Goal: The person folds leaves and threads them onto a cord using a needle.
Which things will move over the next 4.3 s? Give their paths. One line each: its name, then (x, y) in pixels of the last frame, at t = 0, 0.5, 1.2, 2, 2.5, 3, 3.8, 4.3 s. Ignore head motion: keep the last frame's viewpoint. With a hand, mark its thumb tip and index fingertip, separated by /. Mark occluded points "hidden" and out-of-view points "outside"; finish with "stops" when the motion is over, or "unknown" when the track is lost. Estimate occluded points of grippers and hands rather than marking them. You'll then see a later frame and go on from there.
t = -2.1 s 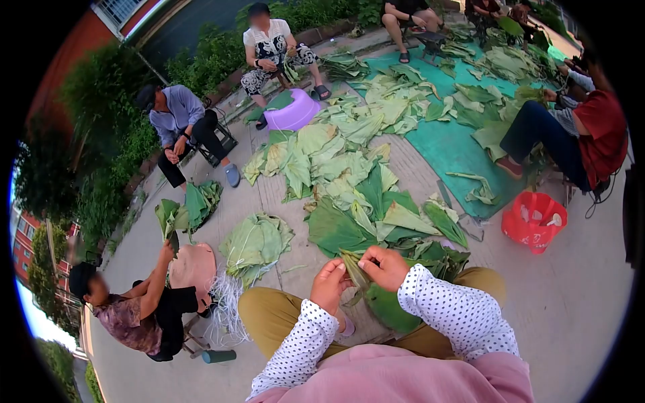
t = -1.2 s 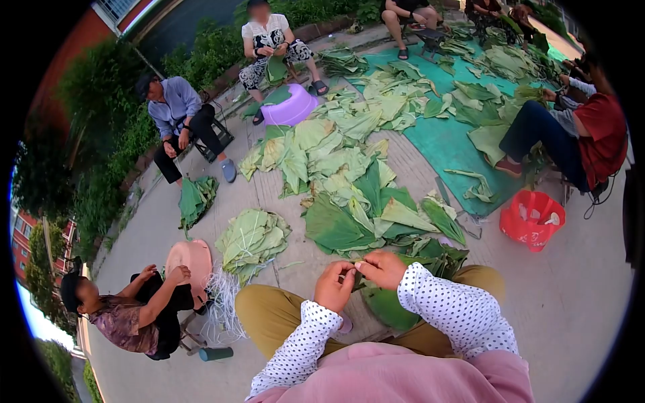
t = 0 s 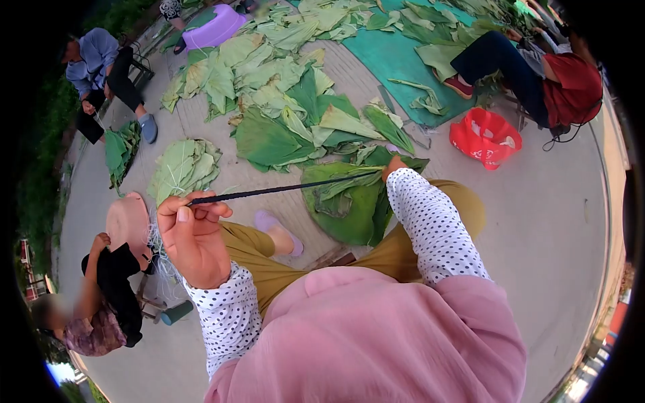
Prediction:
black cord with needle: (277, 188) (315, 172) (373, 133) (325, 124) hidden hidden hidden hidden
long pale-backed green leaf: (348, 123) (348, 123) (351, 115) (285, 142) (291, 134) (330, 136) (319, 170) (316, 175)
left hand: (180, 211)/(184, 199) (302, 172)/(304, 170) (337, 138)/(340, 130) (246, 147)/(257, 128) (205, 149)/(201, 141) (315, 151)/(308, 137) (307, 153)/(302, 139) (302, 154)/(305, 150)
right hand: (384, 170)/(390, 168) (326, 174)/(326, 173) (348, 167)/(344, 162) (336, 125)/(334, 121) (341, 122)/(342, 122) (338, 120)/(331, 126) (321, 146)/(322, 153) (318, 156)/(319, 160)

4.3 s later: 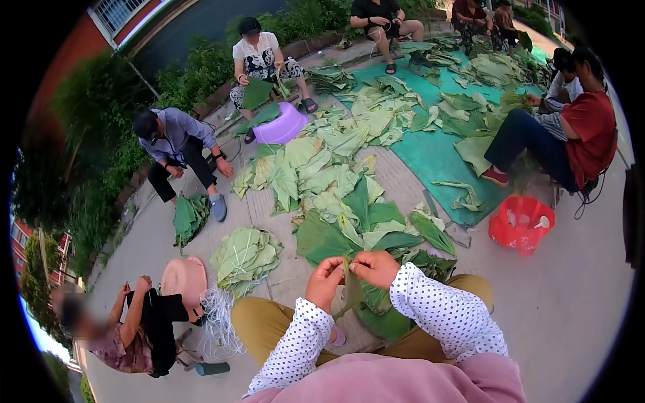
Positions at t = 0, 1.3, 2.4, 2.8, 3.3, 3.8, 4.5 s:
black cord with needle: hidden (345, 282) (367, 251) (367, 248) hidden hidden hidden
long pale-backed green leaf: (351, 282) (385, 294) (364, 235) (364, 235) hidden hidden hidden
broad fan-shaped green leaf: (321, 238) (321, 238) (321, 238) (317, 233) (337, 259) (340, 289) (357, 300)
left hand: (342, 266)/(344, 262) (306, 275)/(311, 271) (351, 259)/(353, 249) (342, 250)/(338, 237) (317, 260)/(314, 252) (333, 281)/(329, 265) (332, 287)/(333, 286)
right hand: (353, 268)/(355, 270) (389, 257)/(388, 244) (355, 266)/(352, 268) (353, 266)/(351, 265) (347, 270)/(349, 271) (344, 276)/(349, 277) (342, 284)/(345, 284)

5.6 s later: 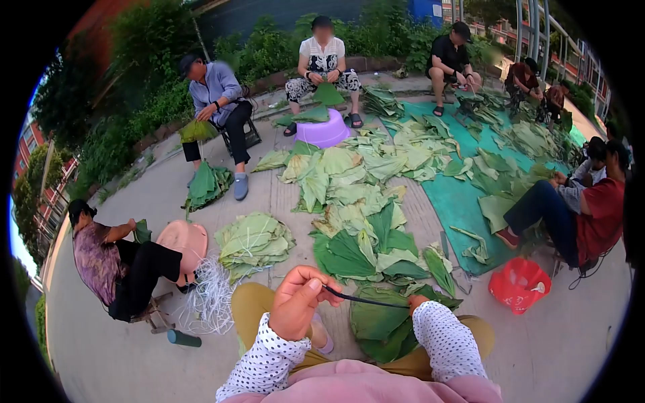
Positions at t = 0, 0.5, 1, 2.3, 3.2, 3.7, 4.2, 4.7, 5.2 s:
black cord with needle: (363, 300) (362, 295) (374, 284) (394, 266) (376, 286) (379, 288) (377, 283) (375, 278) (372, 292)
broad fan-shaped green leaf: (379, 314) (377, 328) (377, 328) (377, 328) (377, 328) (377, 328) (377, 328) (377, 328) hidden
small dark green leaf: (345, 251) (345, 251) (345, 251) (345, 251) (340, 294) (348, 301) (348, 302) (354, 306) (385, 322)
left hand: (315, 282)/(321, 279) (328, 286)/(332, 284) (370, 281)/(373, 278) (367, 271)/(371, 266) (343, 275)/(353, 270) (359, 284)/(368, 276) (361, 281)/(360, 281) (350, 266)/(352, 265) (328, 275)/(332, 271)
right hand: (413, 308)/(408, 303) (392, 295)/(390, 286) (376, 290)/(372, 290) (378, 279)/(377, 276) (373, 286)/(374, 285) (376, 289)/(377, 287) (374, 287)/(377, 280) (394, 287)/(389, 281) (421, 311)/(418, 304)

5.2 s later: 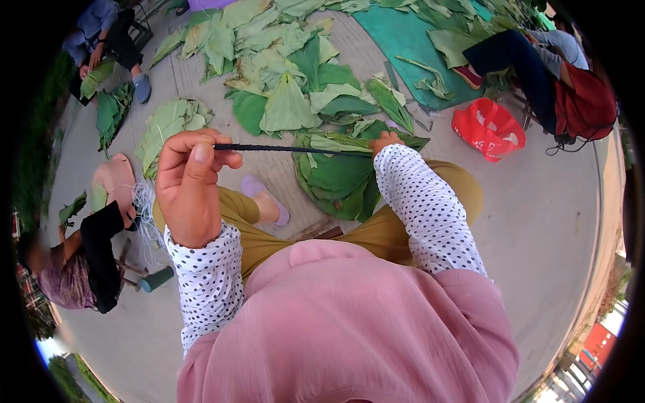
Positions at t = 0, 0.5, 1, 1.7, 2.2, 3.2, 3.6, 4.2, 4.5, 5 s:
black cord with needle: (287, 149) (301, 123) (304, 118) (305, 120) (313, 88) hidden hidden (282, 123) (288, 133) (313, 124)
pointed pale-backed green leaf: (287, 106) (287, 106) (284, 99) (265, 107) (272, 133) (308, 145) (305, 146) (293, 161) (323, 168) (324, 178)
left hand: (199, 147)/(207, 137) (290, 119)/(294, 116) (303, 99)/(302, 87) (260, 82)/(250, 82) (268, 95)/(278, 91) (302, 111)/(302, 101) (296, 118)/(296, 110) (229, 112)/(236, 105) (198, 125)/(209, 114) (301, 121)/(307, 119)
right hand: (379, 155)/(373, 145) (310, 132)/(308, 132) (323, 126)/(320, 118) (319, 129)/(320, 124) (326, 93)/(324, 88) (321, 106)/(318, 102) (321, 116)/(317, 101) (341, 147)/(331, 147) (371, 160)/(358, 155) (318, 131)/(313, 136)

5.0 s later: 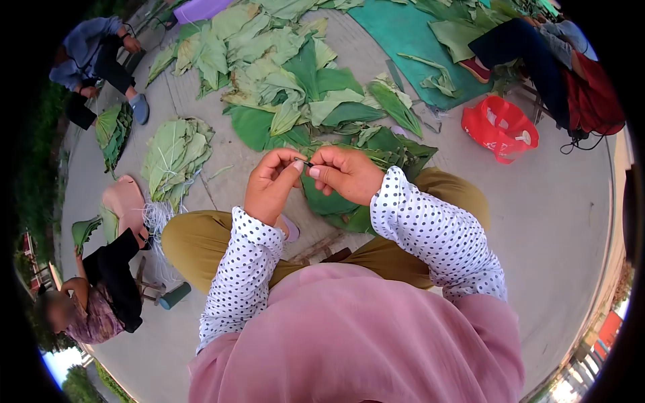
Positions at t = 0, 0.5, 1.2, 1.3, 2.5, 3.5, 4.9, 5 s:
black cord with needle: (307, 164) (296, 179) (292, 185) (291, 187) (324, 158) (285, 174) hidden hidden
crumpled pale green leaf: (286, 117) (286, 117) (282, 124) (280, 127) (281, 137) (253, 172) (305, 206) (307, 207)
left hand: (295, 162)/(301, 158) (276, 142)/(271, 139) (270, 150)/(268, 147) (264, 155)/(263, 153) (271, 171)/(266, 168) (229, 165)/(230, 164) (282, 194)/(280, 194) (284, 193)/(282, 195)
right hand: (313, 173)/(309, 178) (310, 183)/(310, 178) (308, 191)/(305, 182) (308, 193)/(306, 184) (306, 196)/(303, 190) (294, 178)/(298, 173) (292, 187)/(289, 180) (289, 197)/(283, 183)

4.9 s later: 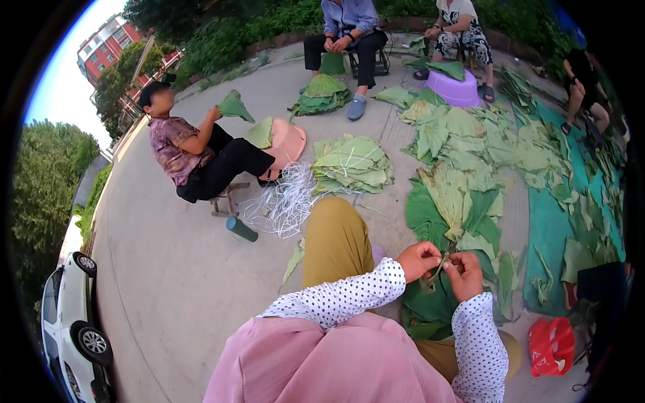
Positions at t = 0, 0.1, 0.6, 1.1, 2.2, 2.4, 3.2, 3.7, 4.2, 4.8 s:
crumpled pale green leaf: (435, 282) (436, 283) (434, 291) (440, 289) (422, 285) (422, 285) (422, 285) (422, 285) hidden hidden
long dark green leaf: (479, 264) (479, 264) (479, 264) (479, 264) (479, 264) (479, 264) (472, 239) (450, 236) (437, 259) (446, 260)
left hand: (441, 261)/(438, 260) (441, 262)/(438, 262) (440, 257)/(439, 256) (431, 233)/(432, 231) (450, 253)/(448, 250) (465, 254)/(466, 242) (466, 232)/(464, 228) (437, 231)/(435, 227) (415, 240)/(417, 234) (409, 226)/(412, 213)
right hand: (451, 263)/(452, 258) (447, 266)/(449, 256) (457, 268)/(453, 259) (463, 302)/(462, 295) (435, 307)/(435, 300) (443, 300)/(444, 296) (448, 290)/(447, 284) (486, 241)/(482, 237) (481, 250)/(477, 248) (483, 250)/(481, 247)

